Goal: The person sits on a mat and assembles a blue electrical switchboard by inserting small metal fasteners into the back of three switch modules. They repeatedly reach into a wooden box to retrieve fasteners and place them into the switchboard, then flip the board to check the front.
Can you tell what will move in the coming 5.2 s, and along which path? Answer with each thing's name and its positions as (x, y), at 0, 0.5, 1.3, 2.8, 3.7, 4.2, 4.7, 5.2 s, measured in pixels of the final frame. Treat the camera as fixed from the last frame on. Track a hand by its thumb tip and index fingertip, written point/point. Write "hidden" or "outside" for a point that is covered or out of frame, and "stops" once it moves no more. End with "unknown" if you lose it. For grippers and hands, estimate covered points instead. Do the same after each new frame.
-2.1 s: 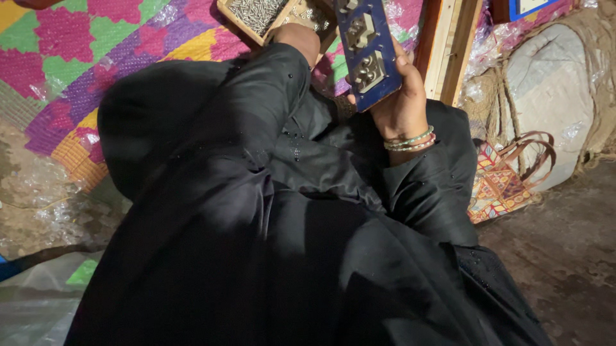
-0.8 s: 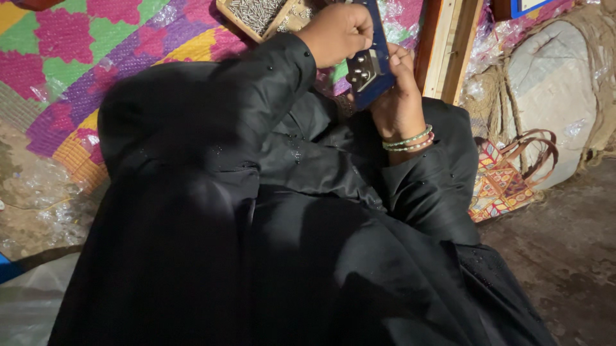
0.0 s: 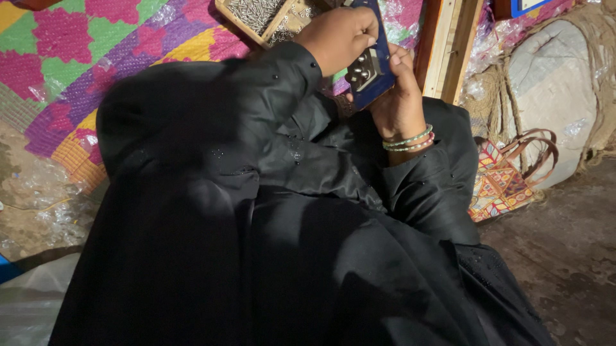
blue electrical switchboard: (369, 47) (369, 48) (368, 48) (366, 49) (368, 49) (367, 50) (363, 44) (380, 30)
left hand: (372, 40)/(368, 37) (374, 42)/(366, 40) (373, 41)/(363, 40) (373, 40)/(359, 40) (363, 40)/(374, 38) (365, 46)/(374, 41) (343, 11)/(338, 12) (310, 40)/(307, 39)
right hand: (397, 55)/(383, 43) (395, 58)/(381, 46) (393, 61)/(381, 48) (390, 61)/(378, 47) (394, 58)/(381, 44) (394, 59)/(382, 45) (398, 55)/(383, 41) (431, 52)/(388, 36)

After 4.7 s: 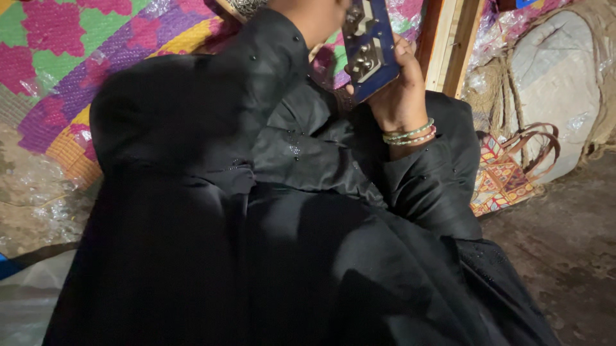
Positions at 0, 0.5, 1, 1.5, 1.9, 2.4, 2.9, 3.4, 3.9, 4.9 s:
blue electrical switchboard: (366, 37) (384, 22) (392, 15) (384, 21) (388, 18) (395, 16) stops
left hand: (345, 1)/(340, 2) (311, 32)/(308, 31) (315, 26)/(314, 25) (311, 29)/(310, 31) (366, 35)/(361, 28) (375, 40)/(372, 33) (377, 40)/(374, 35) (382, 34)/(380, 32) (376, 49)/(375, 44) (374, 32)/(377, 25)
right hand: (402, 48)/(386, 33) (436, 45)/(392, 28) (448, 45)/(405, 20) (438, 43)/(395, 28) (446, 41)/(401, 28) (412, 52)/(399, 38) (407, 58)/(398, 42) (404, 65)/(401, 43) (404, 66)/(401, 43) (400, 65)/(394, 42)

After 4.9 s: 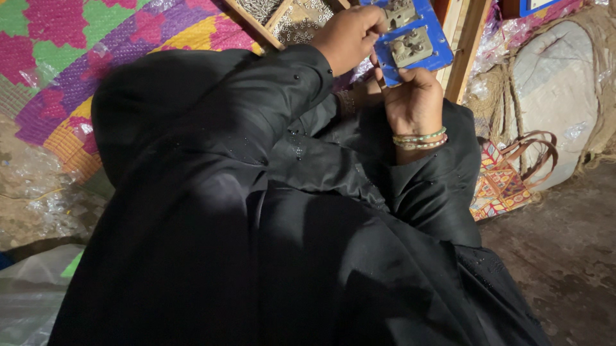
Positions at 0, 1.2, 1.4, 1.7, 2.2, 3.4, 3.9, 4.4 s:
right hand: (405, 69)/(399, 46) (402, 74)/(401, 44) (403, 71)/(400, 45) (403, 71)/(398, 45) (402, 73)/(398, 42) (407, 61)/(412, 35) (410, 57)/(416, 37) (416, 56)/(418, 39)

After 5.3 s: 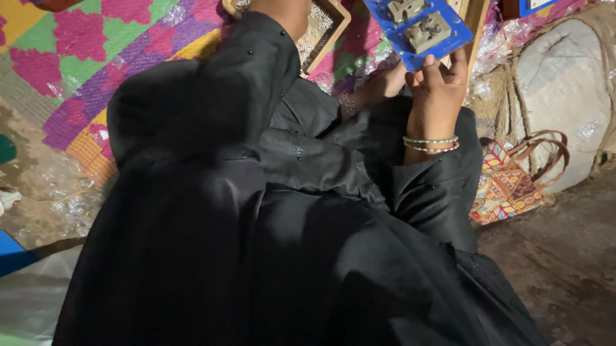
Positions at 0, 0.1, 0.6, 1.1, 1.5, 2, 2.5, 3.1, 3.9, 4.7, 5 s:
blue electrical switchboard: (412, 12) (411, 10) (403, 9) (400, 9) (397, 10) (396, 12) (388, 18) (387, 21) stops
right hand: (430, 54)/(447, 35) (429, 55)/(451, 34) (419, 58)/(445, 36) (415, 58)/(442, 33) (411, 60)/(440, 34) (409, 61)/(434, 39) (393, 66)/(422, 40) (383, 71)/(409, 47) stops

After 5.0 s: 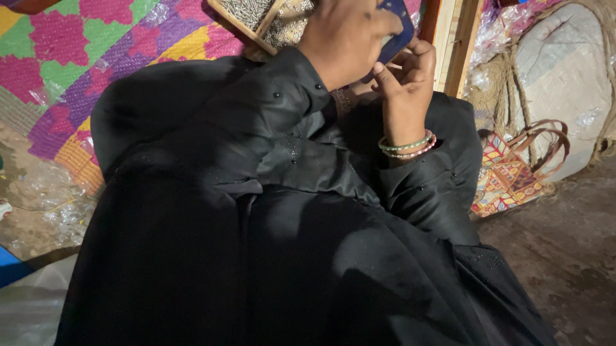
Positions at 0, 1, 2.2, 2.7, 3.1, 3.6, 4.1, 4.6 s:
blue electrical switchboard: (381, 17) (384, 13) (398, 9) (401, 10) (400, 10) (395, 16) (389, 19) (395, 19)
right hand: (376, 65)/(402, 43) (397, 55)/(423, 30) (402, 56)/(442, 19) (407, 55)/(445, 21) (410, 61)/(446, 27) (405, 74)/(438, 42) (404, 76)/(422, 53) (408, 78)/(425, 57)

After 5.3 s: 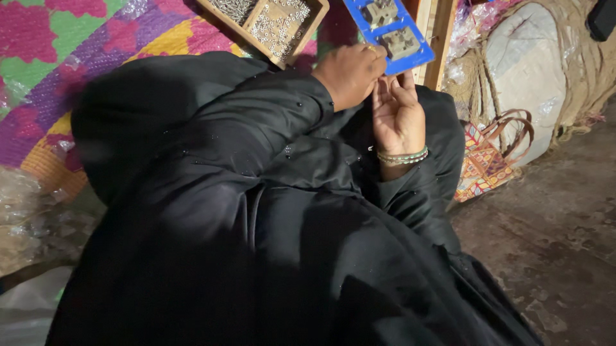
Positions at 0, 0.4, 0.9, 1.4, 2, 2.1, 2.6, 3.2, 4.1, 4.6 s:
left hand: (375, 78)/(381, 66) (374, 80)/(382, 69) (373, 80)/(381, 68) (377, 65)/(375, 59) (379, 66)/(382, 54) (379, 68)/(382, 53) (377, 70)/(377, 63) (375, 64)/(372, 60) (374, 61)/(370, 48) (367, 48)/(369, 41)
right hand: (396, 81)/(401, 58) (395, 79)/(397, 57) (391, 77)/(394, 58) (391, 73)/(394, 59) (386, 75)/(396, 62) stops

